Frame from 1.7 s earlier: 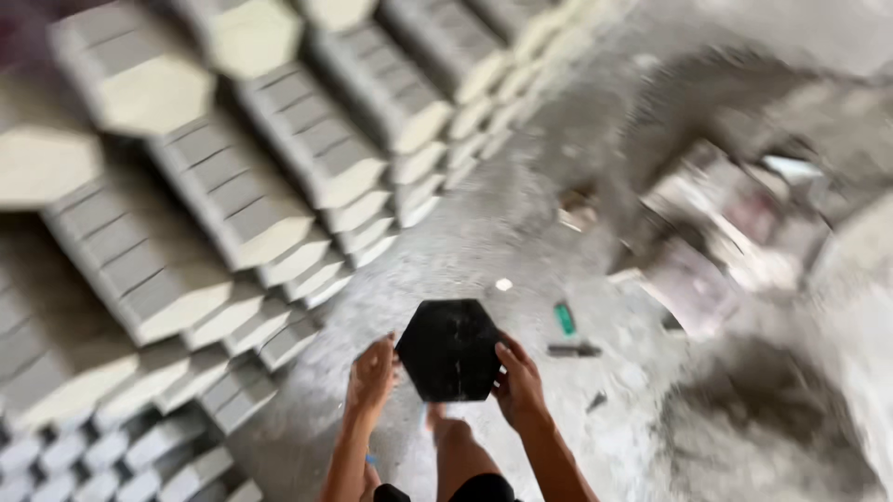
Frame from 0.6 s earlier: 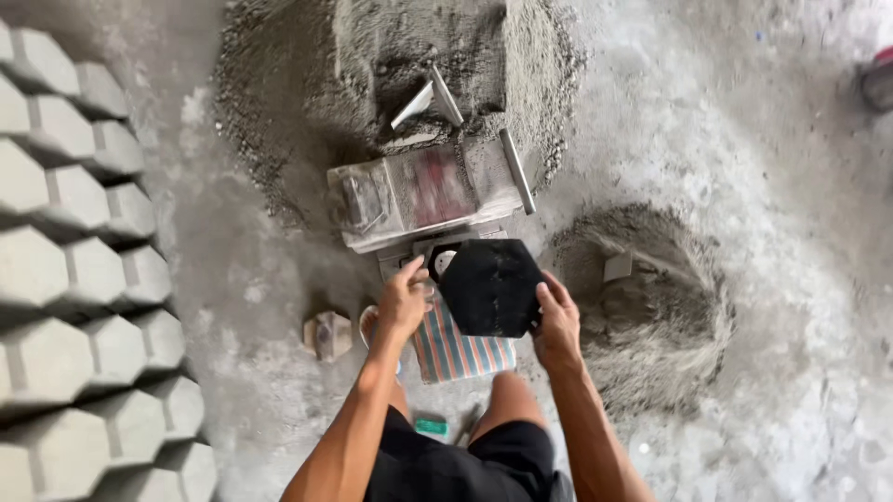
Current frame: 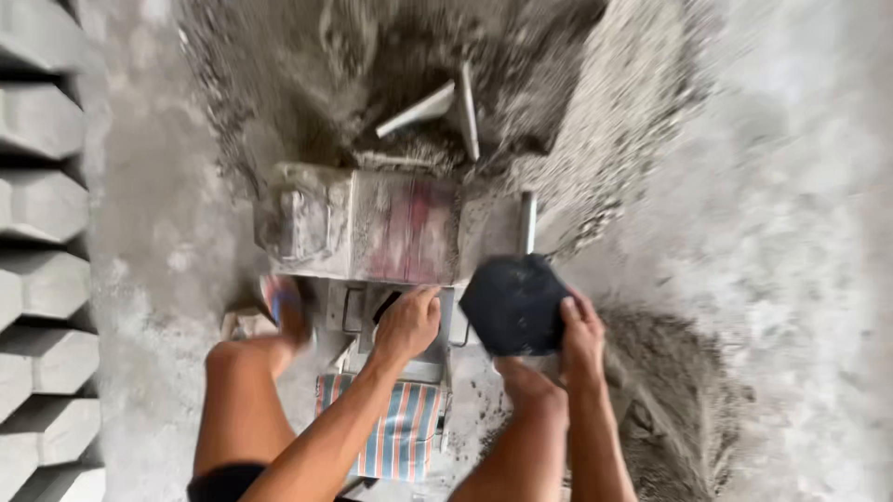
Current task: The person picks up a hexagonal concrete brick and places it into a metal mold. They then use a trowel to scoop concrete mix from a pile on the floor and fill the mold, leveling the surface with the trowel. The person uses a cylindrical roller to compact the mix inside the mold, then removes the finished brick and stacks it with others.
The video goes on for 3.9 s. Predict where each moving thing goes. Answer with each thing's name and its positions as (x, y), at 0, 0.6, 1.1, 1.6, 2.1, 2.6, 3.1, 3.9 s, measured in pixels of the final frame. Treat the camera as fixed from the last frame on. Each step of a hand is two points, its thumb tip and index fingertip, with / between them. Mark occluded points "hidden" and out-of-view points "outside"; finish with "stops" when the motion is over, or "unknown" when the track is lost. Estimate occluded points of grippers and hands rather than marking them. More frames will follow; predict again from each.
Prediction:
black hexagonal plate: (516, 305) (445, 244) (421, 235) stops
square metal mold with hexagonal opening: (402, 326) (402, 326) (402, 326) (402, 326) (409, 335) (412, 251) (408, 228) (408, 228)
shiny metal scraper blade: (416, 112) (416, 112) (416, 112) (416, 112) (416, 112) (416, 112) (416, 112) outside
dull metal scraper blade: (467, 112) (467, 112) (467, 112) (467, 112) (467, 112) (467, 112) (467, 112) (618, 44)
left hand: (439, 318)/(442, 311) (429, 192)/(428, 197) (363, 257)/(366, 259) (362, 305)/(356, 314) (338, 318)/(339, 321) (327, 234)/(323, 227) (322, 209)/(317, 199) (294, 6)/(285, 12)
right hand: (564, 318)/(570, 305) (477, 239)/(482, 229) (462, 260)/(464, 257) (459, 333)/(462, 319) (480, 330)/(474, 343) (490, 256)/(480, 258) (484, 216)/(486, 220) (604, 69)/(604, 73)

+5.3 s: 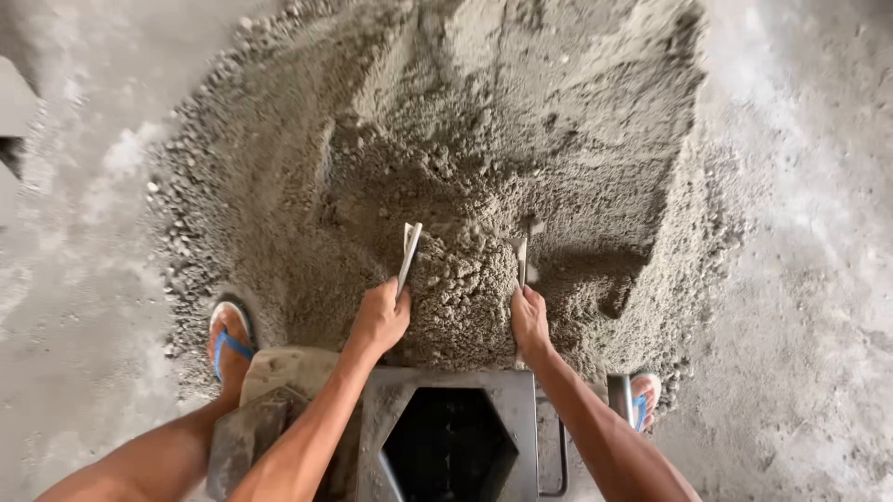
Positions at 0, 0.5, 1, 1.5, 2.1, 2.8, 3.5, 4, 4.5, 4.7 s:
shiny metal scraper blade: (409, 257) (410, 339) (415, 342) (408, 385) (411, 274) (376, 318) (421, 416) (461, 413) (486, 308) (473, 283)
dull metal scraper blade: (526, 255) (541, 337) (449, 401) (518, 431) (480, 351) (428, 351) (490, 420) outside (613, 451) (573, 334)
left hand: (404, 304)/(401, 301) (395, 421)/(393, 402) (385, 443)/(386, 419) outside/(391, 472) (379, 345)/(390, 317) (361, 397)/(356, 358) outside/(407, 482) (399, 477)/(429, 449) (442, 348)/(457, 331) (442, 319)/(451, 309)
right hand: (516, 298)/(509, 309) (537, 405)/(526, 403) (483, 464)/(444, 446) outside/(520, 489) (518, 388)/(515, 390) (471, 372)/(452, 367) outside/(505, 457) outside (592, 484)/(598, 490) (574, 366)/(582, 370)

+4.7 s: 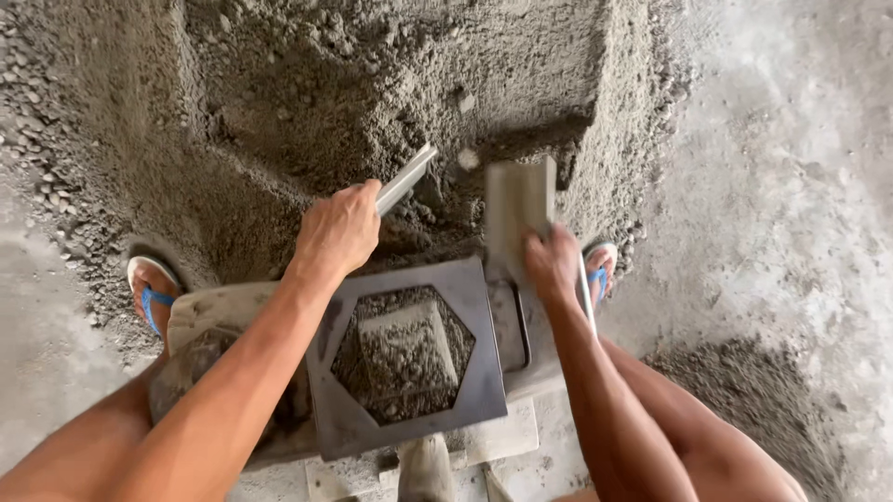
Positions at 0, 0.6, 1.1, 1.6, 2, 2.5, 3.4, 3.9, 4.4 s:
shiny metal scraper blade: (403, 180) (374, 178) stops
dull metal scraper blade: (519, 215) (453, 171) stops
hexagonal wooden tamper with handle: hidden hidden hidden outside outside outside (446, 379) (410, 409) (393, 407)
cylindrical steel rod: (585, 293) (585, 293) (585, 293) (585, 293) (585, 293) (585, 293) (597, 345) (513, 458) (461, 499)
left hand: (369, 222)/(379, 209) (271, 295)/(267, 309) (228, 358)/(230, 351) outside outside outside (495, 389)/(460, 345) (394, 406)/(372, 358) (381, 406)/(360, 370)
right hand: (522, 245)/(532, 249) (530, 291)/(534, 291) (500, 339)/(498, 338) outside outside outside/(104, 483) (587, 325)/(595, 308) (485, 489)/(513, 451) (439, 478)/(437, 486)

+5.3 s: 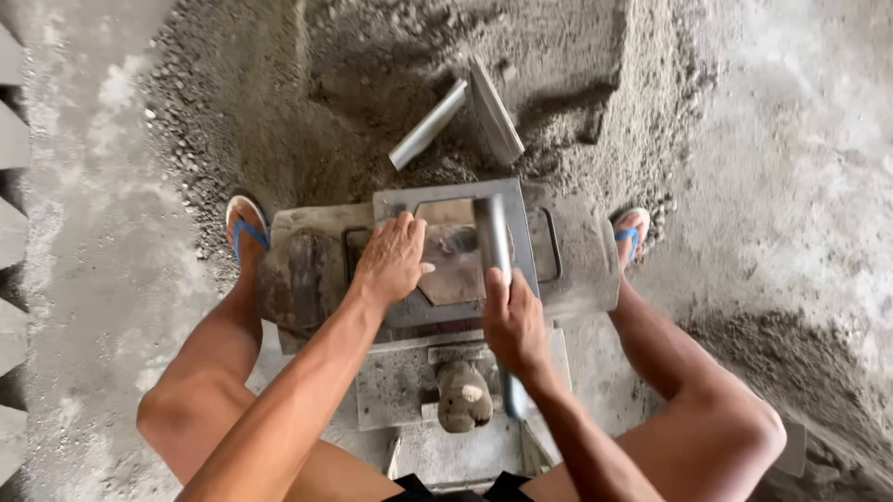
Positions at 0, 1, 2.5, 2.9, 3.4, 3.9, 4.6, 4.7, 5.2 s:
hexagonal wooden tamper with handle: (449, 251) (463, 251) (231, 493) (251, 466) (278, 429) stops
cylindrical steel rod: (502, 304) (554, 280) hidden (557, 276) stops
wide flat rectangular metal trowel: (790, 449) (790, 449) hidden hidden hidden hidden (672, 424) (669, 421) (785, 459)
left hand: (433, 279)/(420, 250) (475, 275)/(463, 232) (255, 488)/(223, 479) (233, 265)/(218, 247) (445, 252)/(410, 222) (839, 367)/(844, 368) (847, 453)/(833, 442) (844, 441)/(831, 430) (873, 411)/(853, 401)
right hand: (483, 283)/(484, 322) (570, 288)/(580, 275) (214, 488)/(213, 459) (296, 306)/(292, 274) (476, 254)/(473, 217) (793, 429)/(799, 435) (636, 411)/(626, 417) (637, 407)/(629, 407) (720, 457)/(714, 469)

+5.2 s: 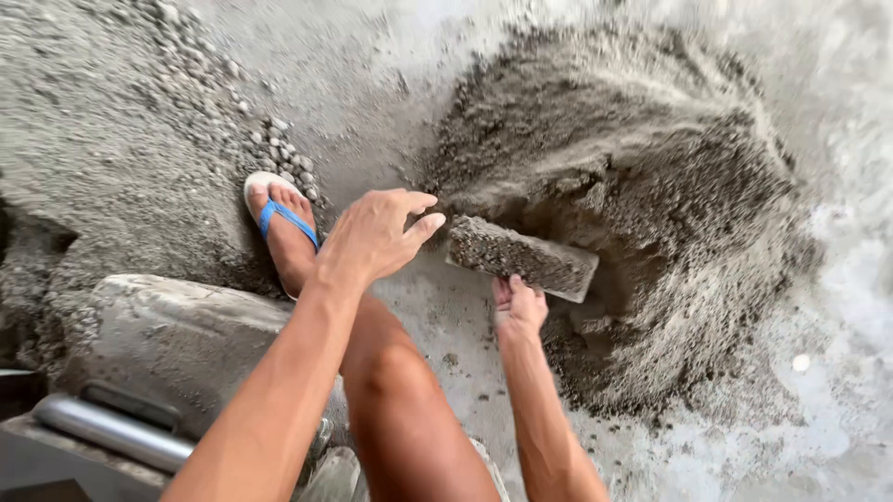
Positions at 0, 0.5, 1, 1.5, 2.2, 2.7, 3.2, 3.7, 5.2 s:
wide flat rectangular metal trowel: (522, 258) (295, 246) outside outside (456, 313) (479, 275) outside outside outside
left hand: (435, 223)/(438, 212) outside outside outside (457, 219)/(446, 229) (382, 201)/(389, 203) outside outside outside
right hand: (516, 284)/(529, 291) (327, 293)/(345, 296) outside outside (445, 317)/(446, 319) (473, 293)/(483, 297) (3, 476)/(9, 463) outside outside

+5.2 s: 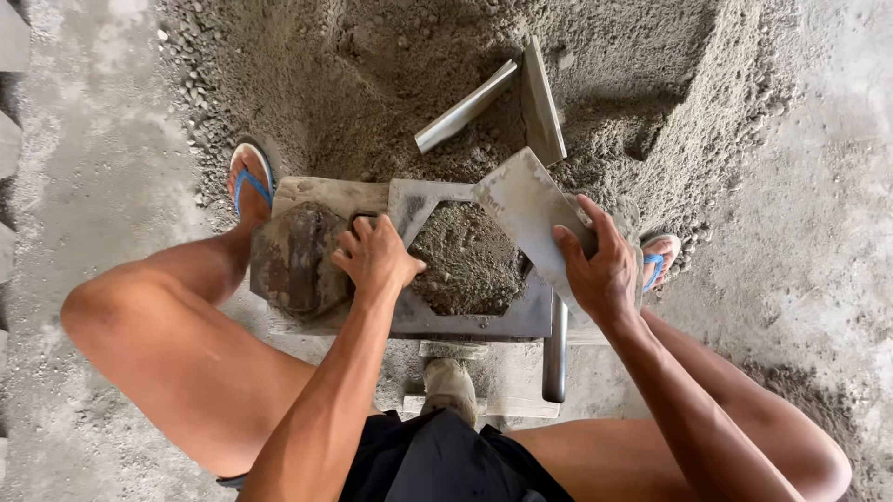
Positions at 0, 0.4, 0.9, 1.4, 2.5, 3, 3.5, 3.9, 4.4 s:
wide flat rectangular metal trowel: (544, 230) (496, 299) (481, 219) (492, 168) (492, 269) (524, 227) (505, 243) (482, 310) (516, 316)
left hand: (424, 267)/(382, 227) (400, 271)/(369, 241) (390, 224)/(395, 202) (399, 232)/(399, 197) (396, 247)/(404, 210) (407, 248)/(414, 211) (317, 237)/(326, 190) (384, 293)/(396, 254) (421, 314)/(390, 273)
right hand: (557, 235)/(579, 203) (517, 300)/(523, 268) (491, 235)/(519, 198) (516, 188)/(521, 173) (503, 280)/(537, 251) (550, 242)/(570, 246) (501, 274)/(518, 269) (473, 324)/(489, 328) (536, 340)/(553, 333)

